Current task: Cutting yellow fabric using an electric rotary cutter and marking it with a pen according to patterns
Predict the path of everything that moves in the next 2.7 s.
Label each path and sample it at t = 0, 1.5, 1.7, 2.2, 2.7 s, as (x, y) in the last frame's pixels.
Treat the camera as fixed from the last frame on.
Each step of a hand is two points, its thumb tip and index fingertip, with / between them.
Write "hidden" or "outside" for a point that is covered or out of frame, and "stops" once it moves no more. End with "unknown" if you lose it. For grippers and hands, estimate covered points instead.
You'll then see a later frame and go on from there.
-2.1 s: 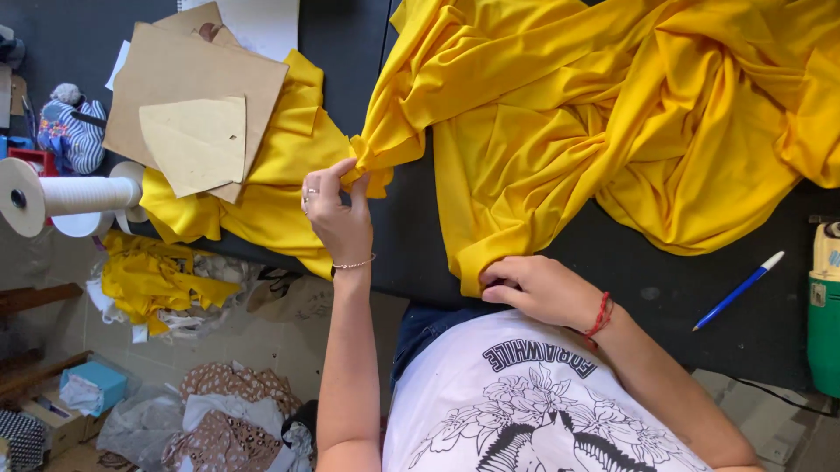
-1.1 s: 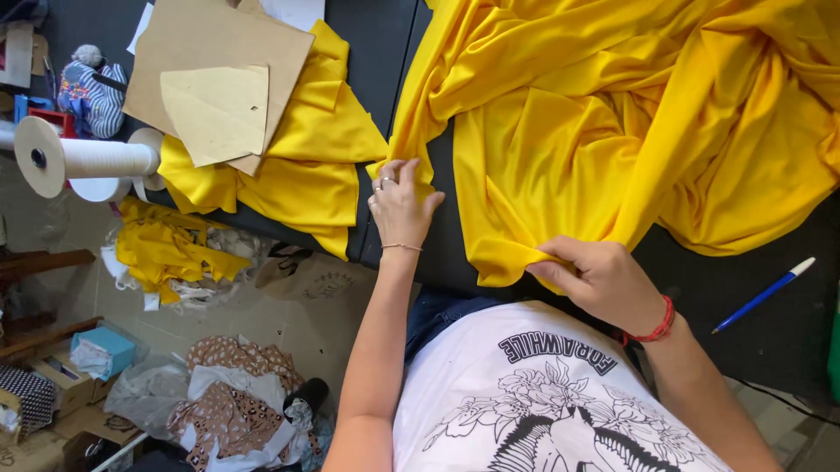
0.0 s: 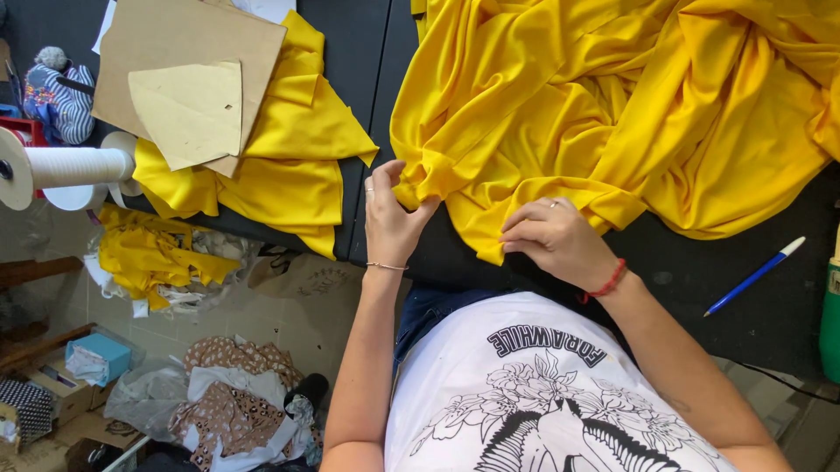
large yellow fabric: (610, 105) (621, 110) (632, 105) (649, 103) (644, 110)
left hand: (437, 199)/(401, 164) (465, 217)/(450, 203) (483, 151)/(466, 155) (559, 215)/(570, 210) (575, 281)/(573, 211)
right hand: (500, 247)/(508, 244) (745, 179)/(743, 186) (634, 243)/(631, 249) (629, 203)/(628, 210) (616, 199)/(621, 201)

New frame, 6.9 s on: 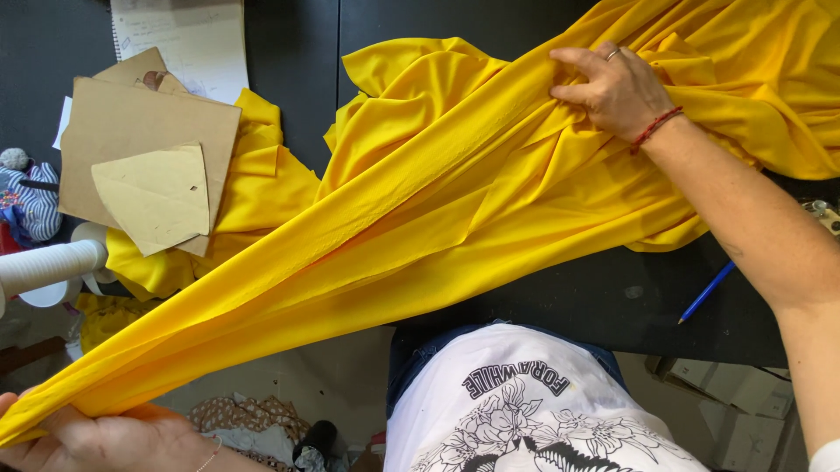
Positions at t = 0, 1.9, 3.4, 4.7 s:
large yellow fabric: (512, 170) (518, 169) (482, 177) (529, 166)
left hand: (46, 397)/(5, 394) (223, 306)/(227, 313) (216, 337)/(215, 341) (239, 352)/(233, 353)
right hand: (577, 95)/(557, 89) (715, 84)/(724, 75) (627, 96)/(626, 86) (639, 177)/(635, 160)

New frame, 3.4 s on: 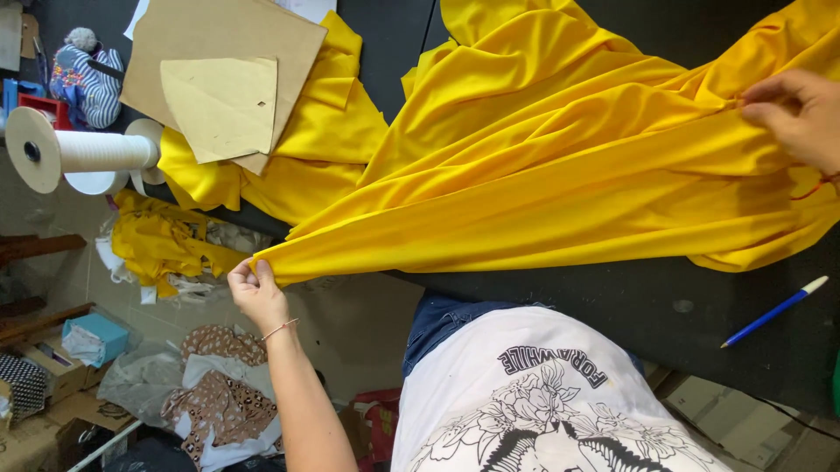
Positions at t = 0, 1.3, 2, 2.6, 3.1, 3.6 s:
large yellow fabric: (564, 157) (618, 157) (611, 158) (610, 160) (605, 159) (561, 160)
left hand: (257, 261)/(254, 264) (273, 281)/(268, 280) (274, 280)/(270, 279) (276, 278)/(272, 277) stops
right hand: (742, 105)/(744, 93) (735, 192)/(735, 174) (733, 181)/(731, 171) (724, 169)/(728, 167) (719, 165)/(721, 161) (709, 168)/(705, 152)

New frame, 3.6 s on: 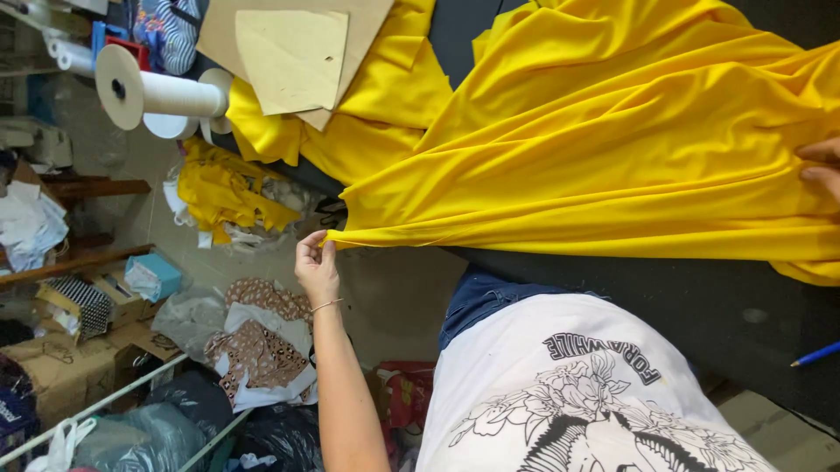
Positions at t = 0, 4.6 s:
large yellow fabric: (630, 144) outside
left hand: (327, 239)/(322, 234) outside

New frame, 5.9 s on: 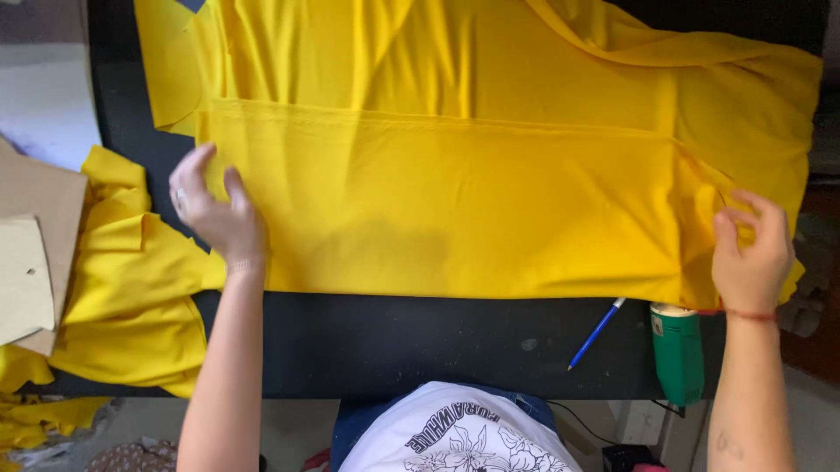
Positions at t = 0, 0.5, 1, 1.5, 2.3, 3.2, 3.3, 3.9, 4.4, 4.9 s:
large yellow fabric: (486, 144) (486, 177) (496, 177) (496, 162) (499, 173) (460, 143) (454, 141) (451, 146) (488, 144) (493, 146)
green electric rotary cutter: (677, 347) (674, 336) (539, 389) (497, 374) stops
left hand: (228, 169)/(211, 151) (229, 323)/(214, 313) (224, 281)/(203, 267) (240, 270)/(215, 265) (230, 272)/(204, 295) (182, 45)/(159, 39) (172, 44)/(148, 41) (384, 193)/(380, 143) (296, 163)/(291, 131) (332, 173)/(320, 138)
right hand: (720, 217)/(739, 200) (650, 355)/(690, 344) (528, 424)/(562, 403) (546, 380)/(553, 370) (706, 299)/(706, 307) (586, 196)/(605, 172) (586, 194)/(605, 170) (587, 193)/(610, 163) (689, 195)/(685, 174) (780, 222)/(781, 218)

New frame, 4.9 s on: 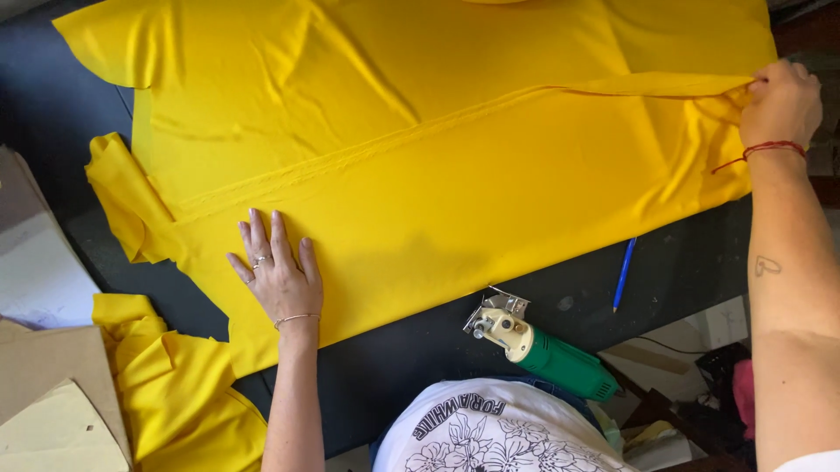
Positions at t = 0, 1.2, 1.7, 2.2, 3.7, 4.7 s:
large yellow fabric: (440, 144) (400, 182) (260, 334) (220, 352) stops
blue pen with white cap: (625, 271) (625, 271) (575, 267) (532, 263) (444, 367) (526, 349)
large folded brown cardboard pattern: (50, 374) (50, 374) (50, 374) (50, 374) outside (306, 279)
left hand: (302, 239)/(276, 214) (230, 260)/(177, 246) (317, 342)/(258, 328) (133, 446)/(93, 450) outside (330, 427)/(322, 369)
right hand: (761, 84)/(760, 80) (657, 202)/(675, 215) unknown

